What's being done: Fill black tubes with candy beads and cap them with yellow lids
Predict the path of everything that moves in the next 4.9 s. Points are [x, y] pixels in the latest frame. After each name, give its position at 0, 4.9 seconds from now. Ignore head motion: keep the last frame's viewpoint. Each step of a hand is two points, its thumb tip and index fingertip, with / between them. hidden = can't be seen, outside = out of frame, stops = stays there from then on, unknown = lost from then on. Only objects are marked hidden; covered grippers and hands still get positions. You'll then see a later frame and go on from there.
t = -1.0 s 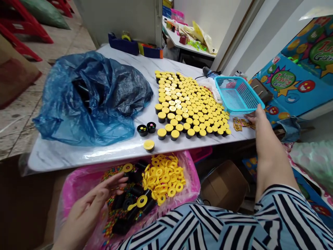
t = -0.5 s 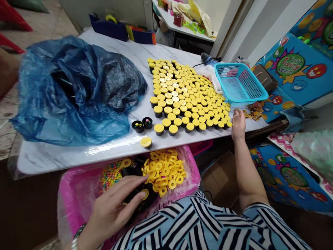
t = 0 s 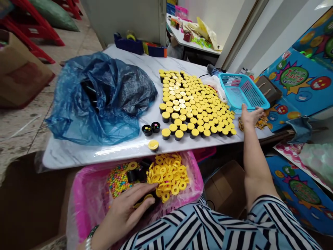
left hand: [151, 200]/[157, 187] [156, 155]/[147, 146]
right hand: [244, 104]/[255, 106] [215, 139]/[242, 125]

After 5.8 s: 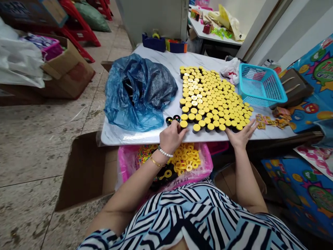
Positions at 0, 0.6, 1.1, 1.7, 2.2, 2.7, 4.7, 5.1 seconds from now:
turquoise plastic basket: [261, 85] [261, 85] [261, 83] [262, 70] [258, 72] stops
left hand: [186, 130]/[179, 130] [234, 135]/[231, 113] [229, 130]/[228, 115] [231, 126]/[228, 113] [234, 128]/[235, 109] [238, 125]/[238, 108] [223, 128]/[222, 128] [223, 128]/[222, 127]
right hand: [225, 128]/[255, 119] [241, 120]/[257, 116] [251, 94]/[256, 96] [267, 91]/[273, 88] [241, 112]/[254, 107] [238, 108]/[245, 102] [242, 93]/[242, 93] [239, 95]/[241, 94]

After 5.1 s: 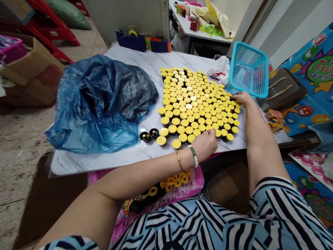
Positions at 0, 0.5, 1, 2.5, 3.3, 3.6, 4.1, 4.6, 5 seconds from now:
black tube with yellow lid: [177, 144] [177, 144] [177, 144] hidden [186, 145] [183, 143] [185, 142] [184, 140] [189, 140]
left hand: [211, 140]/[211, 137] [208, 140]/[209, 140] [205, 159]/[200, 157] [199, 163]/[212, 132] [197, 164]/[189, 139] [186, 157]/[181, 141] [190, 147]/[180, 140] [188, 151]/[178, 138] [195, 147]/[186, 140]
right hand: [231, 98]/[232, 96] [235, 97]/[237, 97] [247, 86]/[232, 93] [208, 143]/[238, 134] [215, 137]/[243, 130] [215, 139]/[237, 129] [216, 138]/[237, 129] [215, 139]/[240, 129] [213, 139]/[237, 129]

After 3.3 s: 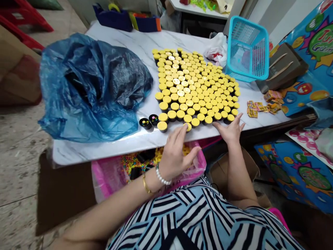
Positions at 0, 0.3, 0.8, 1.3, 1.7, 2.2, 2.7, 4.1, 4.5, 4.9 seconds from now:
cluster of yellow-capped black tubes: [194, 88] [194, 88] [194, 88] [194, 88] [193, 88] [192, 88] [192, 87] [188, 84] [190, 83] [186, 86]
left hand: [199, 144]/[190, 120] [187, 140]/[182, 124] [190, 131]/[180, 125] [189, 135]/[178, 123] [195, 130]/[186, 125] [200, 127]/[193, 120] [205, 124]/[195, 118] [204, 125]/[198, 114] [203, 124]/[198, 115] [173, 142]/[166, 132]
right hand: [214, 121]/[242, 111] [215, 123]/[236, 111] [215, 121]/[236, 112] [215, 122]/[239, 111] [212, 123]/[236, 112] [214, 118]/[238, 105] [216, 115]/[238, 102] [229, 81]/[235, 78] [234, 82]/[235, 85] [238, 83]/[246, 75]

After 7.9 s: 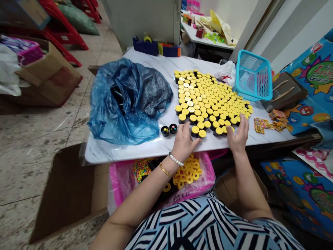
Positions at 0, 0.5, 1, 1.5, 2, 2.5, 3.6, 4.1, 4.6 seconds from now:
cluster of yellow-capped black tubes: [210, 102] [211, 104] [211, 105] [214, 105] [210, 103] [203, 102] stops
black tube of candy beads: [165, 131] [165, 131] [165, 131] [165, 131] [165, 131] [165, 131] [171, 145] [173, 144] [173, 147]
left hand: [199, 140]/[191, 122] [207, 134]/[202, 122] [197, 134]/[192, 122] [177, 117]/[180, 113] [178, 113]/[179, 114] [170, 132]/[162, 118] [172, 148]/[169, 141] [173, 148]/[171, 141] [172, 150]/[174, 143]
right hand: [226, 127]/[240, 114] [212, 133]/[230, 119] [213, 142]/[222, 126] [184, 127]/[175, 123] [185, 123]/[178, 118] [183, 137]/[178, 125] [186, 171]/[186, 170] [173, 143]/[172, 138] [168, 143]/[171, 141]

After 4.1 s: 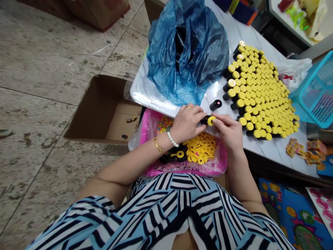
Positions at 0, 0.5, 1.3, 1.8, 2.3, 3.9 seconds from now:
black tube of candy beads: [207, 120] [206, 122] [206, 123] [206, 119] [206, 118] [212, 128]
yellow plastic lid: [211, 121] [208, 120] [208, 121] [210, 118] hidden [215, 115]
left hand: [206, 124]/[207, 116] [205, 125]/[208, 119] [213, 116]/[214, 123] [208, 124]/[214, 122] [209, 122]/[211, 120] [214, 118]/[218, 121]
right hand: [212, 119]/[212, 113] [209, 117]/[209, 116] [212, 116]/[213, 116] [212, 114]/[214, 116] [205, 113]/[213, 116] [213, 121]/[211, 118]

